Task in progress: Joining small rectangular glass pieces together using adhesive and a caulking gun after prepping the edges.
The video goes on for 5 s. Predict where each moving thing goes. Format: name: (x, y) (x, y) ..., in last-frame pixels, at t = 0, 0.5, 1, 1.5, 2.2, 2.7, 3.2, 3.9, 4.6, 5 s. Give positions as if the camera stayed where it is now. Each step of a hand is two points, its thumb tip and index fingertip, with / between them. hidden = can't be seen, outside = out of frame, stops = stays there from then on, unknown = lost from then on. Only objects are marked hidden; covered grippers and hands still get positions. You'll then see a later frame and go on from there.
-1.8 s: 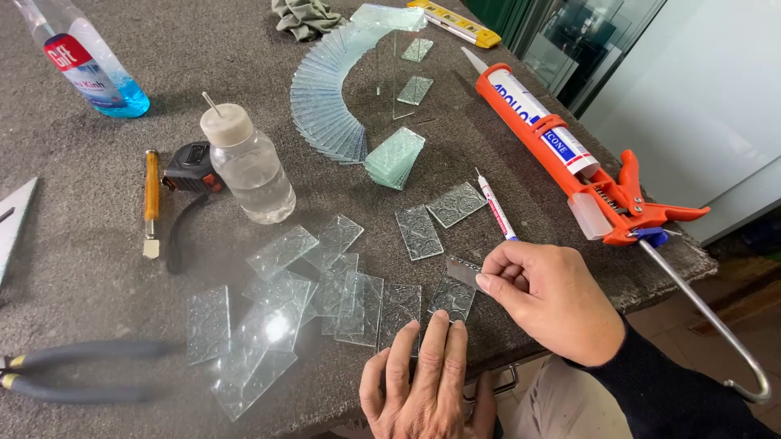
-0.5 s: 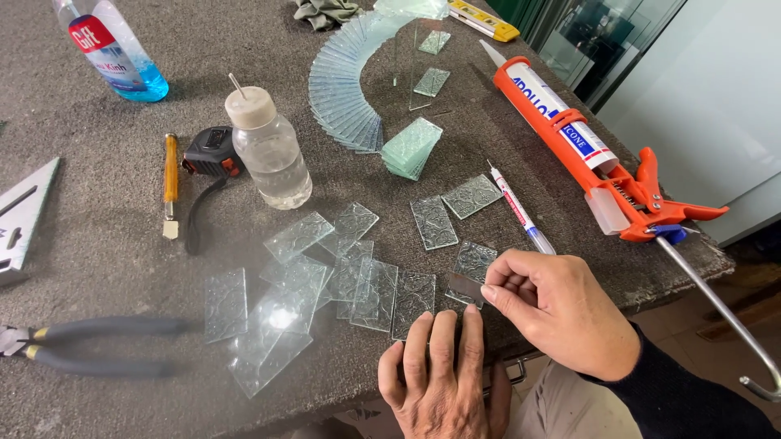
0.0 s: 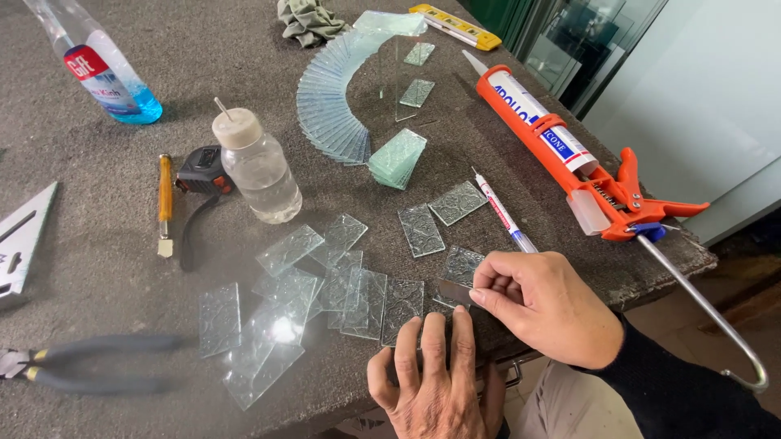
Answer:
flat metal utility blade: (455, 291) (468, 251) (451, 293) (455, 293) (460, 275) (467, 261) (478, 254) (455, 294) (469, 295) (501, 272)
left hand: (490, 358)/(458, 310) (486, 361)/(460, 311) (490, 365)/(461, 313) (485, 363)/(463, 313) (489, 361)/(463, 312) (492, 367)/(465, 313) (493, 369)/(465, 314) (480, 331)/(440, 300) (474, 316)/(447, 307) (480, 317)/(442, 300)
right hand: (472, 296)/(486, 302) (483, 260)/(491, 268) (469, 296)/(484, 305) (473, 297)/(490, 306) (479, 280)/(493, 289) (483, 270)/(492, 276) (491, 261)/(503, 270) (477, 300)/(490, 308) (487, 301)/(502, 312) (517, 281)/(528, 293)

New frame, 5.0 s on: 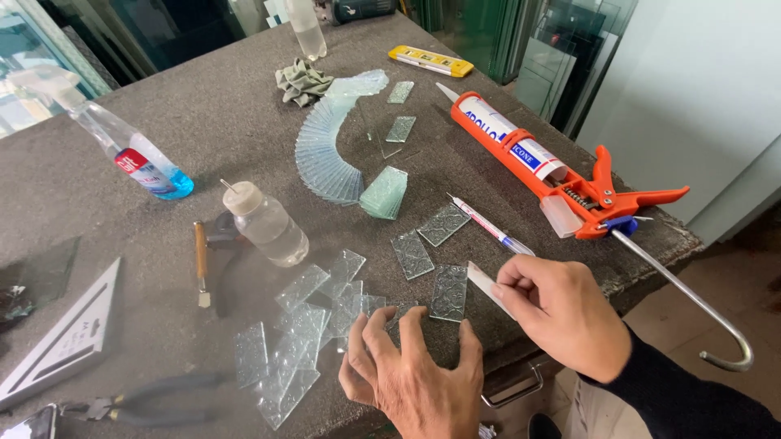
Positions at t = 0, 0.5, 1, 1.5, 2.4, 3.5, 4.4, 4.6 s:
flat metal utility blade: (484, 283) (507, 271) (487, 255) (468, 239) stops
small rectangular patterned glass piece: (412, 255) (412, 255) (407, 272) (455, 307) (476, 298) stops
left hand: (464, 328)/(426, 317) (427, 279)/(399, 210) (426, 302)/(386, 235) (461, 352)/(446, 260) (427, 321)/(449, 236) (438, 332)/(427, 234) (439, 331)/(432, 249) (428, 329)/(431, 247)
right hand: (498, 290)/(508, 300) (529, 271)/(537, 275) (507, 254)/(504, 254) (486, 355)/(460, 272) (482, 339)/(480, 269) (480, 339)/(463, 271) stops

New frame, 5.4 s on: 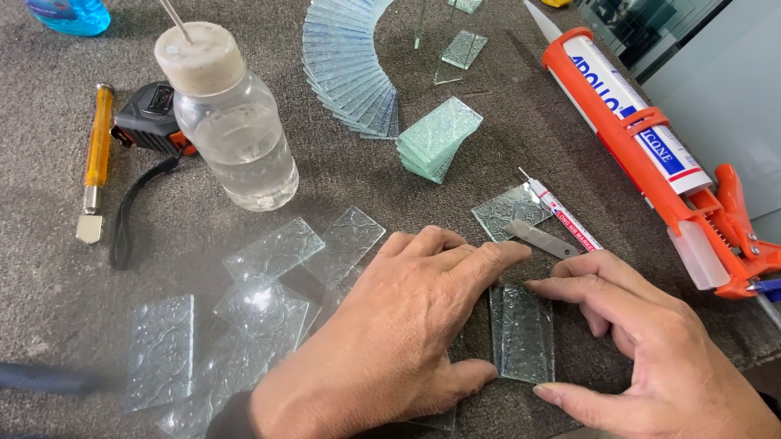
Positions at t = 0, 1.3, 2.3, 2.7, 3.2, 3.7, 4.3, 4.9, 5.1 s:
small rectangular patterned glass piece: (527, 333) (531, 341) (530, 338) (531, 339) (529, 335) (526, 323) (534, 335) (550, 344) (542, 339)
left hand: (489, 374)/(526, 259) (466, 367)/(544, 345) (472, 366)/(501, 369) (434, 311)/(480, 256) (494, 387)/(542, 266) (562, 375)/(521, 283) (512, 365)/(547, 275) (507, 394)/(580, 250) (505, 389)/(568, 261)
right hand: (540, 395)/(531, 295) (533, 406)/(535, 335) (535, 397)/(530, 349) (526, 410)/(543, 307) (524, 391)/(541, 280) (527, 360)/(521, 280) (514, 371)/(525, 280) (536, 389)/(554, 280) (534, 388)/(551, 287)

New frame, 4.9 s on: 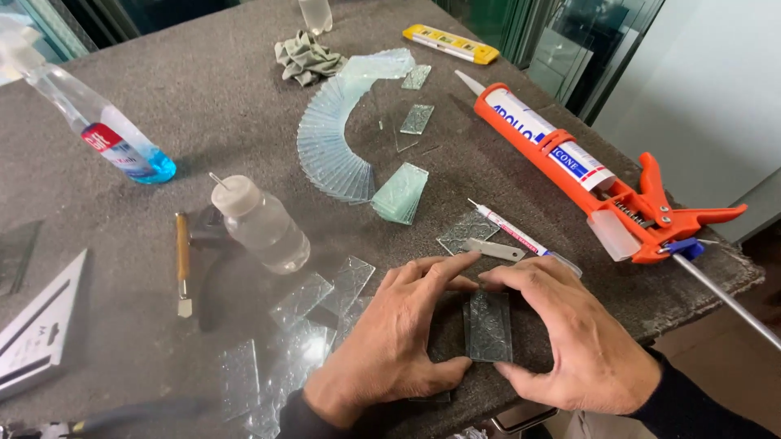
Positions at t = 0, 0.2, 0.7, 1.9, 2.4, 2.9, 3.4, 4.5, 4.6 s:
small rectangular patterned glass piece: (492, 326) (488, 324) (488, 326) (509, 322) (509, 325) (486, 318) (489, 331) stops
left hand: (460, 364)/(479, 257) (457, 361)/(477, 266) (455, 358)/(457, 257) (454, 292)/(450, 284) (447, 288)/(453, 280) (452, 294)/(446, 285) (457, 325)/(454, 288) (460, 330)/(453, 284) (471, 340)/(454, 286)
right hand: (499, 364)/(484, 280) (499, 364)/(485, 285) (500, 368)/(494, 288) (539, 338)/(532, 310) (540, 333)/(531, 308) (514, 355)/(488, 301) (500, 372)/(480, 294) stops

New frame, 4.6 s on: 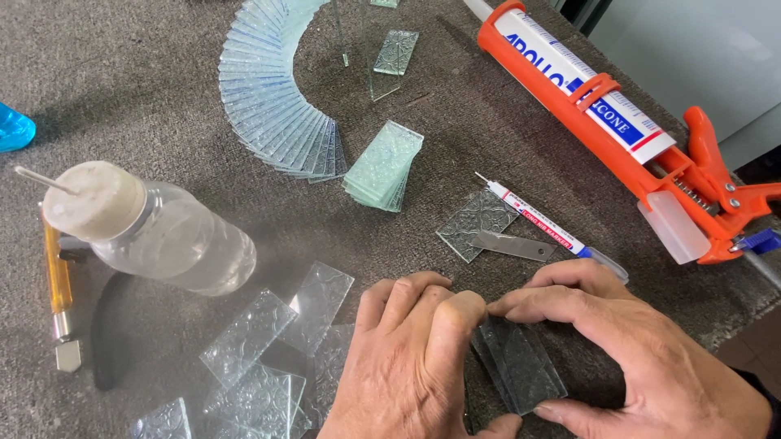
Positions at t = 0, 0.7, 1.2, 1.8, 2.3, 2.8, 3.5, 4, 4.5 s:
small rectangular patterned glass piece: (524, 363) (521, 360) (520, 360) (521, 361) (523, 359) (527, 358) (524, 361) (516, 341) (521, 354)
left hand: (532, 420)/(480, 308) (510, 432)/(480, 343) (509, 425)/(476, 328) (511, 422)/(481, 325) (513, 434)/(476, 324) (512, 429)/(472, 314) (515, 423)/(471, 310) (446, 297)/(450, 305) (458, 313)/(459, 310)
right hand: (535, 409)/(508, 312) (542, 412)/(507, 314) (540, 411)/(506, 315) (541, 412)/(515, 325) (543, 411)/(522, 333) (543, 408)/(530, 330) (538, 411)/(523, 333) (545, 345)/(526, 317) (540, 390)/(512, 309)

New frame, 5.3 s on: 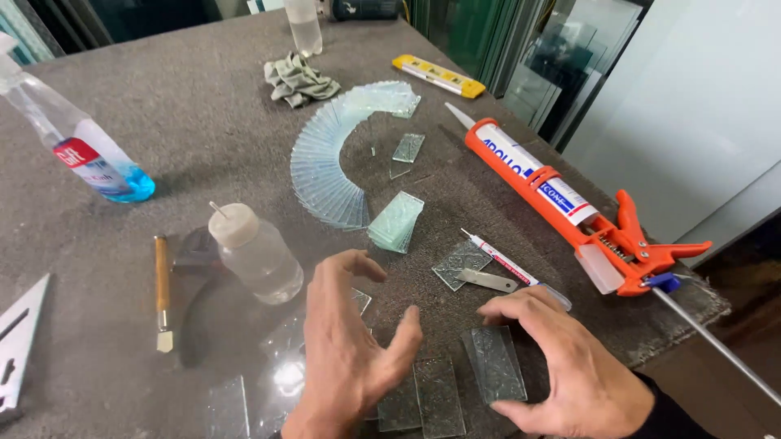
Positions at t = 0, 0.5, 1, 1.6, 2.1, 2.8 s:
small rectangular patterned glass piece: (493, 365) (457, 205) stops
small rectangular patterned glass piece: (499, 363) (460, 203) stops
small rectangular patterned glass piece: (439, 396) (439, 396) (439, 396) (439, 396) (469, 390) (487, 394)
left hand: (409, 316)/(379, 275) (395, 309)/(370, 275) (377, 282)/(372, 269) outside/(383, 337) (407, 434)/(365, 332) outside/(410, 394)
right hand: (497, 409)/(484, 316) (444, 221)/(457, 161) (488, 259)/(497, 189) outside/(650, 400) (475, 438)/(468, 354) (720, 248)/(679, 200)

